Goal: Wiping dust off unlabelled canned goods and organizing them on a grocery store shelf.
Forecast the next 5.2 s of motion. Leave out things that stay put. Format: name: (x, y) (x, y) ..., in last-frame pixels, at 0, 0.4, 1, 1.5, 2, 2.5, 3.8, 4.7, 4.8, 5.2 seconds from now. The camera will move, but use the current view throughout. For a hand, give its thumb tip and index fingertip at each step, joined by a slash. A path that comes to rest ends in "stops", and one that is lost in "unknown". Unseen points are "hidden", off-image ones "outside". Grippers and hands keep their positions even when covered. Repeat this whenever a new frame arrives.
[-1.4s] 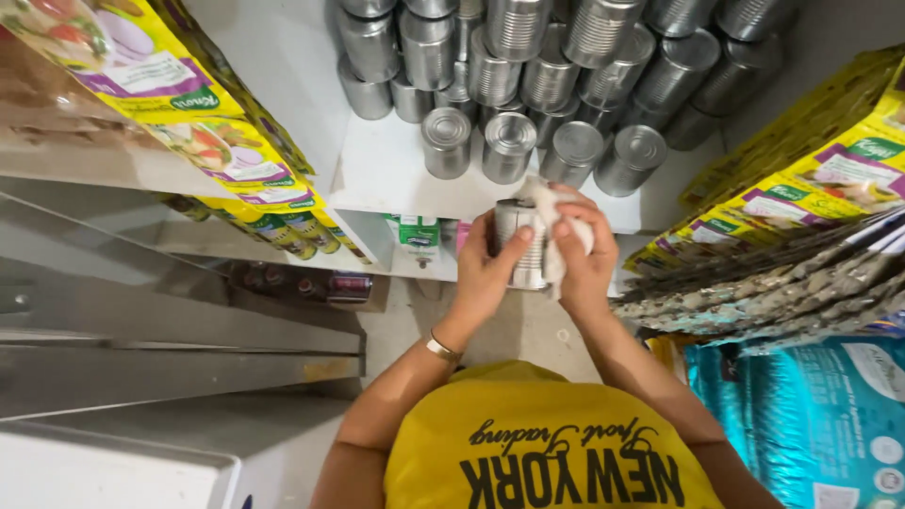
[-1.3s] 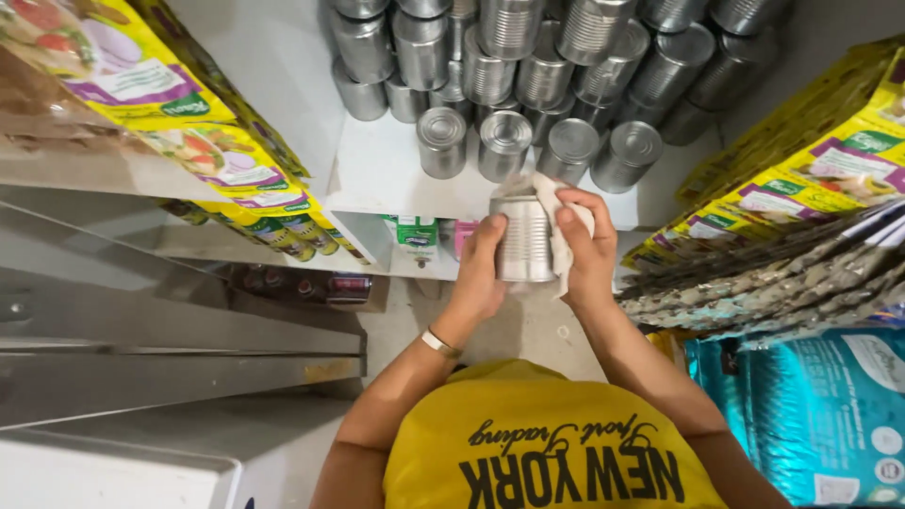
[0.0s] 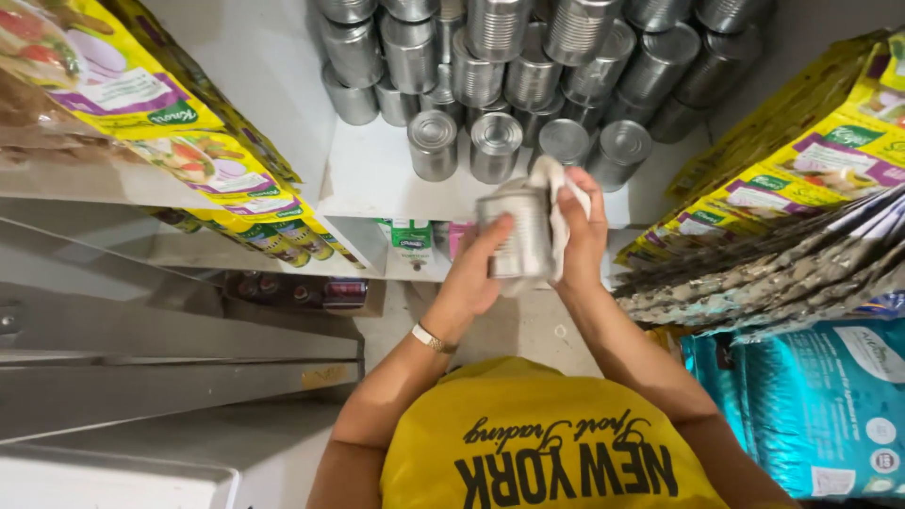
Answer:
silver unlabelled tin can: (516, 235) (498, 226) (456, 250) (481, 271) (545, 216) hidden (671, 154) stops
off-white wiping cloth: (557, 215) (524, 294) (522, 295) (462, 223) (443, 246) (466, 284) (428, 248) (498, 236) (482, 239) (502, 309)
silver unlabelled tin can: (493, 147) (493, 147) (493, 147) (493, 147) (493, 147) (493, 147) (487, 155) (532, 244) (539, 226) (560, 208)
left hand: (511, 229)/(520, 215) (534, 246)/(460, 193) (476, 264)/(445, 222) (506, 307)/(476, 242) (451, 250)/(430, 244) (467, 265)/(457, 255) (404, 237)/(401, 222) (496, 215)/(489, 201) (477, 220)/(472, 204) (495, 227)/(539, 239)
right hand: (568, 194)/(568, 177) (547, 223)/(520, 216) (536, 234)/(514, 235) (502, 259)/(500, 233) (555, 226)/(557, 168) (665, 114)/(677, 69) (471, 182)/(512, 135) (496, 272)/(527, 209) (506, 257)/(546, 197) (562, 203)/(570, 171)

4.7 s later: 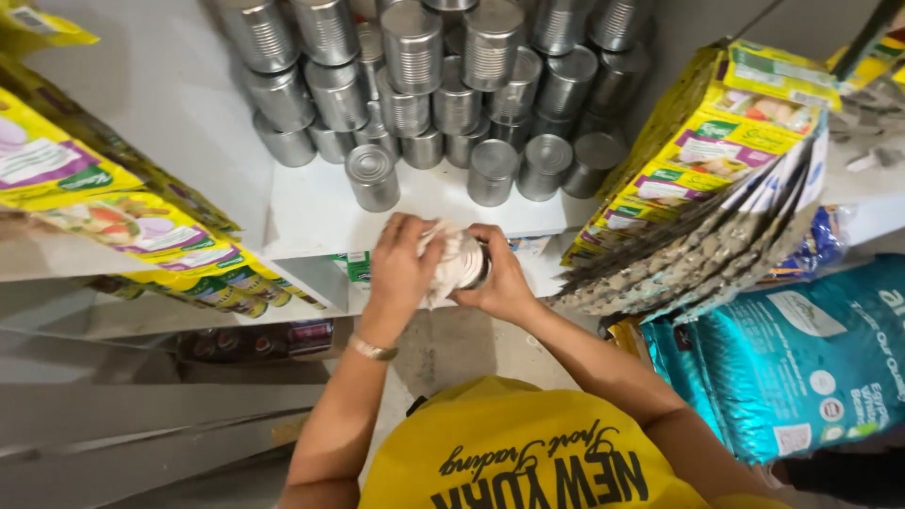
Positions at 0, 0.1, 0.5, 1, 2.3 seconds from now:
off-white wiping cloth: (445, 260) (430, 265) (461, 330) (476, 314) (456, 324)
silver unlabelled tin can: (471, 263) (474, 246) (490, 227) (479, 234) (433, 181)
left hand: (440, 240)/(432, 228) (424, 247)/(417, 233) (442, 252)/(487, 258) (468, 280)/(455, 240) (455, 292)/(448, 280)
right hand: (451, 295)/(471, 231) (458, 279)/(486, 218) (500, 222)/(505, 191) (508, 251)/(496, 190) (434, 199)/(445, 152)

